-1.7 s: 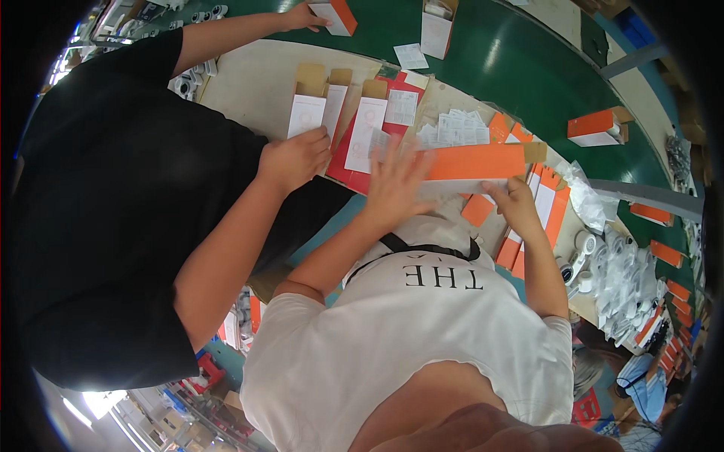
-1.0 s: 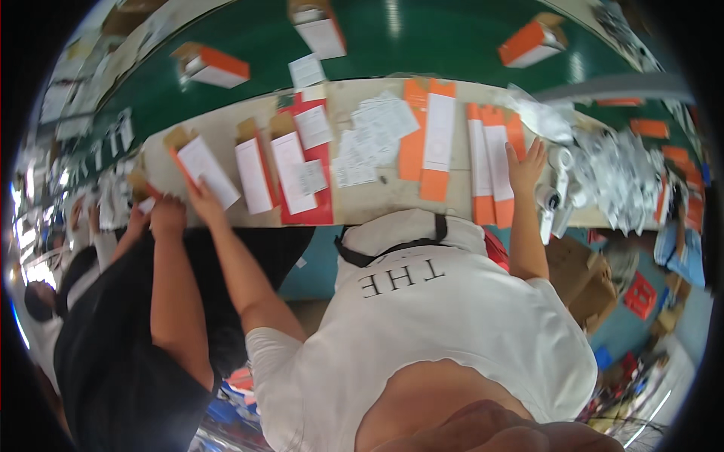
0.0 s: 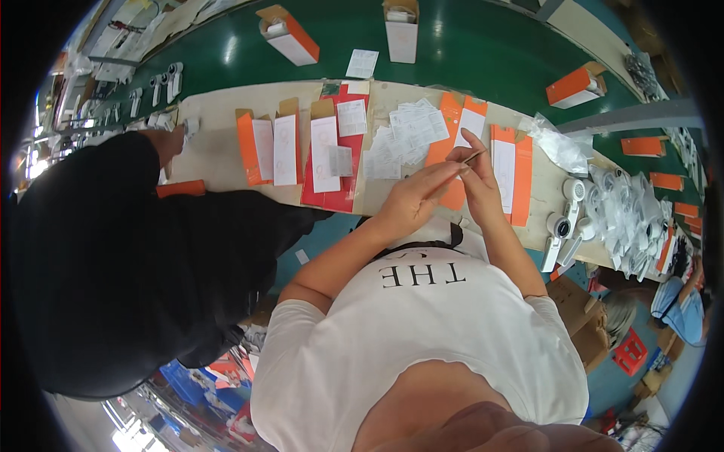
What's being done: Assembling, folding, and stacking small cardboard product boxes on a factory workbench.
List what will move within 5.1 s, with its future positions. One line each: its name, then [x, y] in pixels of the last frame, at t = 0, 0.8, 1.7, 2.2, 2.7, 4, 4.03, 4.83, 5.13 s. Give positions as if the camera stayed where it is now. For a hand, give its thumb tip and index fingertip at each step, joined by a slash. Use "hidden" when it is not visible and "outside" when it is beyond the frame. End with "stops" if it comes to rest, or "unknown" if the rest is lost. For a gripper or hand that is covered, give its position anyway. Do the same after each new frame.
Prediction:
orange and white cardboard box: [471, 158] [416, 184] [433, 185] [382, 159] [373, 148] [415, 189] [410, 197] [262, 134] [256, 151]
white printed leaflet: [362, 63] [362, 63] [362, 63] [402, 67] [420, 99] hidden hidden hidden hidden
left hand: [442, 189]/[451, 162] [427, 198]/[411, 184] [451, 208]/[426, 170] [315, 130]/[333, 120] [344, 149]/[355, 140] [374, 186]/[385, 193] [376, 187]/[386, 196] [271, 139]/[242, 132] [437, 164]/[428, 132]
right hand: [457, 168]/[461, 134] [436, 173]/[419, 150] [441, 178]/[426, 157] [410, 80]/[411, 67] [439, 104]/[432, 96] [446, 203]/[436, 197] [447, 207]/[439, 200] [521, 174]/[532, 171] [535, 169]/[531, 162]

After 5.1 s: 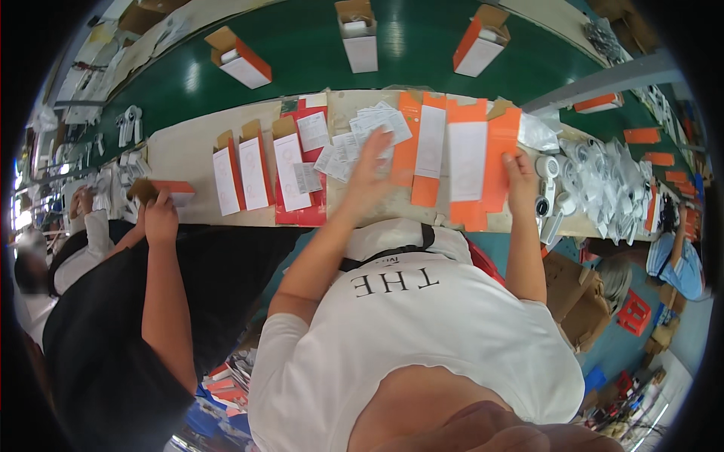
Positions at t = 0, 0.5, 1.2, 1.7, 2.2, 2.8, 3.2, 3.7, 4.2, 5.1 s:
orange and white cardboard box: [481, 162] [410, 183] [376, 201] [375, 198] [395, 198] [346, 176] [332, 175] [379, 180] [374, 164] [234, 168]
left hand: [405, 165]/[391, 134] [403, 206]/[396, 161] [390, 204]/[362, 182] [402, 208]/[360, 183] [416, 210]/[392, 184] [285, 165]/[275, 157] [276, 173]/[294, 156] [315, 174]/[332, 167] [356, 219]/[350, 178] [444, 175]/[426, 133]
right hand: [506, 155]/[501, 148] [416, 179]/[413, 140] unknown

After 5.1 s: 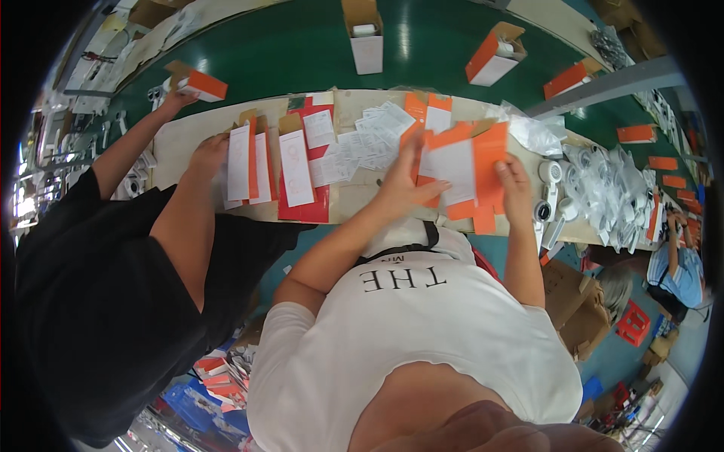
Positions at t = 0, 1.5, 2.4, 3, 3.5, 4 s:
orange and white cardboard box: [464, 172] [401, 189] [407, 194] [323, 171] [392, 183] [358, 171]
left hand: [445, 175]/[429, 133] [423, 212]/[382, 181] [419, 213]/[395, 172] [278, 177]/[294, 167] [326, 168]/[344, 168] [334, 207]/[316, 174]
right hand: [499, 163]/[493, 153] [412, 197]/[395, 187] [414, 134]/[391, 141] [421, 119]/[414, 109] [423, 221]/[404, 210] [420, 176]/[411, 160]

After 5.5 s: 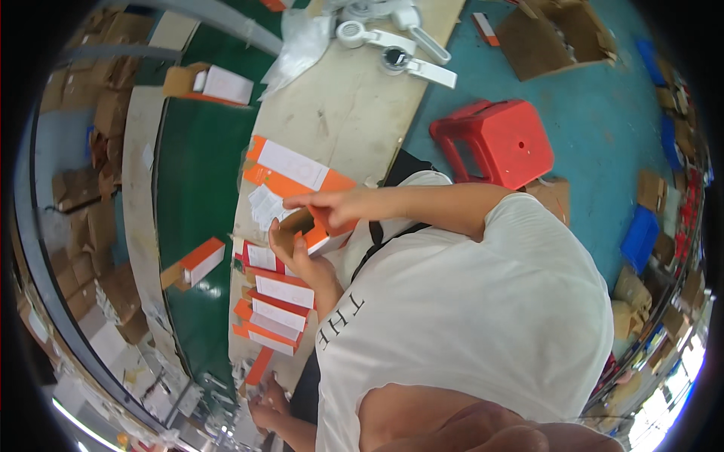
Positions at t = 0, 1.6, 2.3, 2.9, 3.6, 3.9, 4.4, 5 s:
orange and white cardboard box: [311, 229] [318, 224] [294, 262] [303, 252] [314, 254] [318, 250] [329, 248] [326, 251]
white printed leaflet: hidden hidden [264, 198] [260, 238] [271, 255] [270, 245] [282, 248] [295, 240]
left hand: [296, 239]/[279, 221] [340, 225]/[294, 227] [305, 250]/[270, 267] [326, 251]/[271, 263] [336, 255]/[303, 268] [336, 253]/[303, 260] [344, 244]/[302, 252] [343, 247]/[303, 256]
right hand: [337, 221]/[290, 206] [284, 220]/[288, 230] [277, 195]/[270, 199] [264, 226]/[263, 227] [274, 237]/[272, 237] [276, 233]/[274, 234] [284, 238]/[279, 237] [318, 239]/[303, 242]

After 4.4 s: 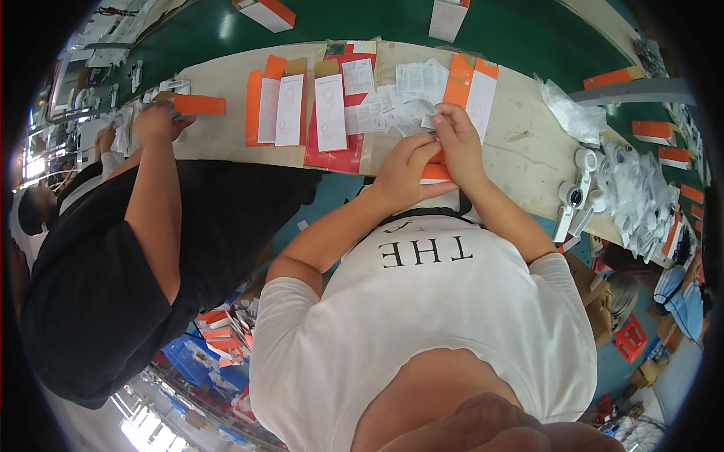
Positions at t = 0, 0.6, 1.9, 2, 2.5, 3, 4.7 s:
orange and white cardboard box: [437, 169] [428, 164] [399, 109] [425, 129] [413, 134] [436, 149] [475, 136]
white printed leaflet: [421, 115] [437, 130] [471, 131] hidden hidden hidden hidden
left hand: [449, 186]/[440, 145] [444, 184]/[434, 147] [332, 79]/[359, 72] [345, 83]/[367, 79] [322, 90]/[351, 80] [359, 94]/[374, 92] [411, 104]/[442, 101]
right hand: [437, 118]/[434, 111] [447, 157]/[437, 140] [486, 132]/[485, 120] [472, 140]/[469, 124] [448, 154]/[441, 138] [445, 186]/[446, 147] [557, 197]/[552, 191]

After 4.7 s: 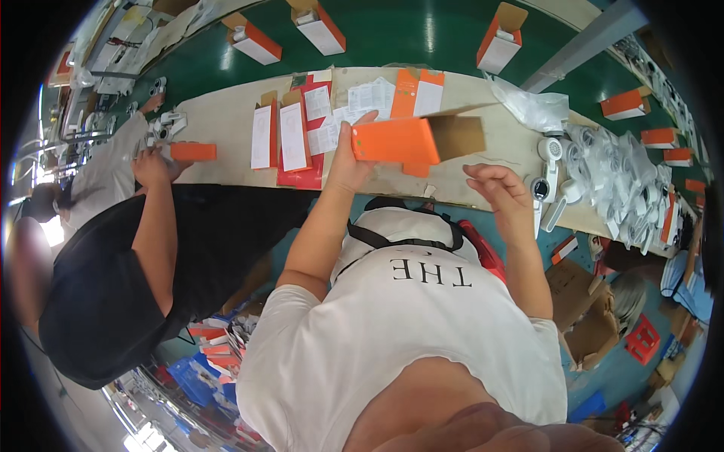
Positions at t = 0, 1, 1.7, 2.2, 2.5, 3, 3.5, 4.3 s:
orange and white cardboard box: [409, 140] [418, 198] [478, 204] [473, 216] [459, 220] [467, 204] [465, 231] [458, 261]
left hand: [341, 121]/[377, 114] [370, 172]/[378, 148] [466, 270]/[397, 127] [471, 269]/[432, 161] [426, 283]/[396, 214] [424, 256]/[388, 212] [425, 276]/[455, 197] [447, 262]/[465, 244]
right hand: [488, 181]/[479, 176] [415, 223]/[397, 190] [404, 144]/[377, 147] [417, 138]/[393, 133] [417, 139]/[398, 131] [424, 153]/[411, 141] [411, 182]/[405, 170] [457, 259]/[463, 257]

